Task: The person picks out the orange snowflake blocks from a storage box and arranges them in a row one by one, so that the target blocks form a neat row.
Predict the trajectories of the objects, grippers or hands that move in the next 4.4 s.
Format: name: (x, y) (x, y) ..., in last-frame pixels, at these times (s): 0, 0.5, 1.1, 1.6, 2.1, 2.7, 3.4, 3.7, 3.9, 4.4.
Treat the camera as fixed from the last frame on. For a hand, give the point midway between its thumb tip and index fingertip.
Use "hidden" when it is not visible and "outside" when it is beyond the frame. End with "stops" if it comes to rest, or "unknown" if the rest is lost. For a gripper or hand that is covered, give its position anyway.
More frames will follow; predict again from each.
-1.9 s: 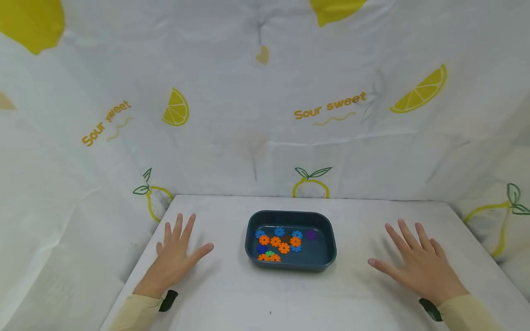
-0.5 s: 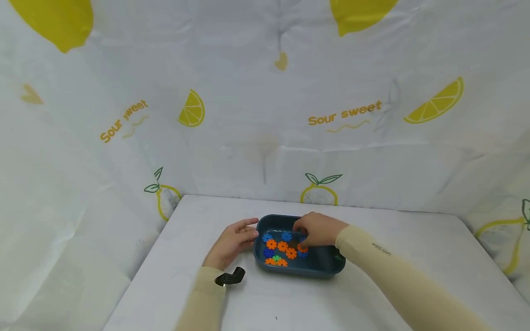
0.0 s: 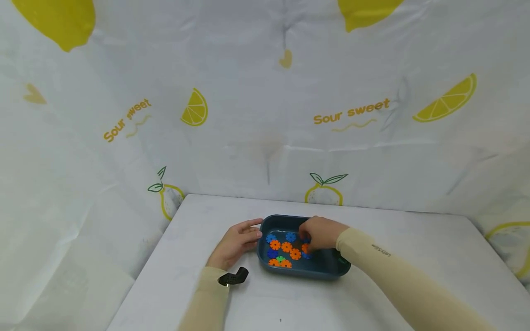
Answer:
orange snowflake block: (306, 248) (307, 248) (306, 247) (308, 238) (332, 227) (365, 240) (369, 249) stops
right hand: (311, 250) (312, 252) (312, 250) (314, 243) (337, 230) (368, 245) (373, 253) (374, 255) stops

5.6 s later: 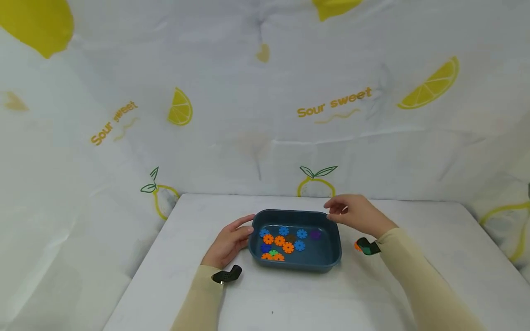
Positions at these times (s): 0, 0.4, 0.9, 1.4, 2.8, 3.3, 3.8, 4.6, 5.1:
orange snowflake block: (268, 239) (268, 239) (268, 239) (267, 239) (272, 229) (296, 220) (342, 221) (374, 242) (378, 245)
right hand: (333, 215) (285, 221) (272, 238) (271, 241) (275, 232) (301, 222) (348, 225) (380, 247) (381, 249)

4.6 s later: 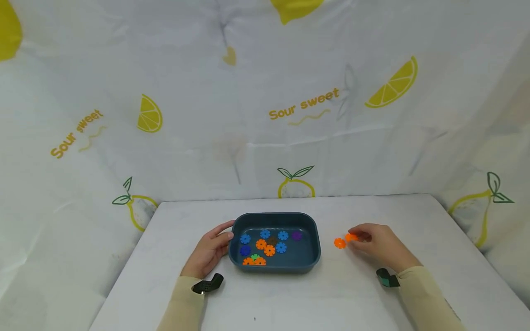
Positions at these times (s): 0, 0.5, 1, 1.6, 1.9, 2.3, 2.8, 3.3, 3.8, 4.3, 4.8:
right hand: (356, 241) (358, 243) (357, 245) (358, 245) (358, 245) (354, 241) (298, 222) (271, 247) (268, 252) (270, 251) (274, 245)

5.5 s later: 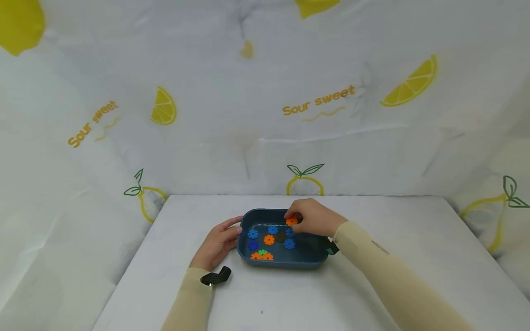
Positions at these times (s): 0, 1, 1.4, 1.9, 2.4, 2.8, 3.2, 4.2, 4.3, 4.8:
orange snowflake block: (291, 222) (340, 223) (361, 229) (372, 235) (376, 239) stops
right hand: (295, 225) (345, 224) (366, 231) (376, 238) (379, 241) stops

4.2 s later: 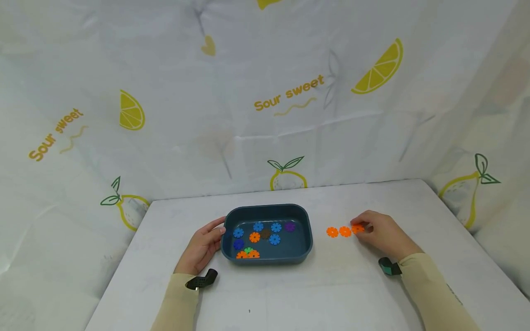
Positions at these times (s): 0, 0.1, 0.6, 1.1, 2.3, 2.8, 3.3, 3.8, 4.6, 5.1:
orange snowflake block: (254, 237) (254, 237) (254, 237) (254, 237) (254, 237) (254, 237) (254, 235) (254, 234) (253, 227) (255, 223)
right hand: (360, 232) (360, 232) (361, 231) (360, 230) (257, 227) (255, 237) (255, 238) (255, 237) (254, 230) (257, 226)

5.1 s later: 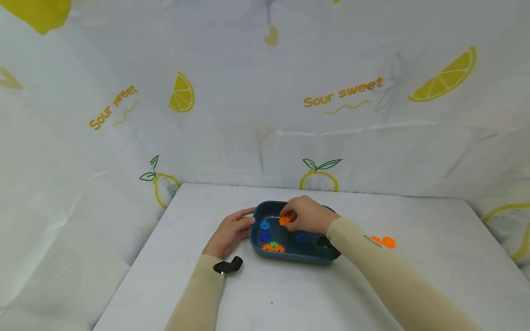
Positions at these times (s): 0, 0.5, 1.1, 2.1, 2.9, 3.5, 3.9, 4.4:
orange snowflake block: (285, 221) (307, 215) (349, 214) (400, 231) (403, 237) stops
right hand: (289, 224) (313, 219) (356, 218) (407, 235) (410, 242) stops

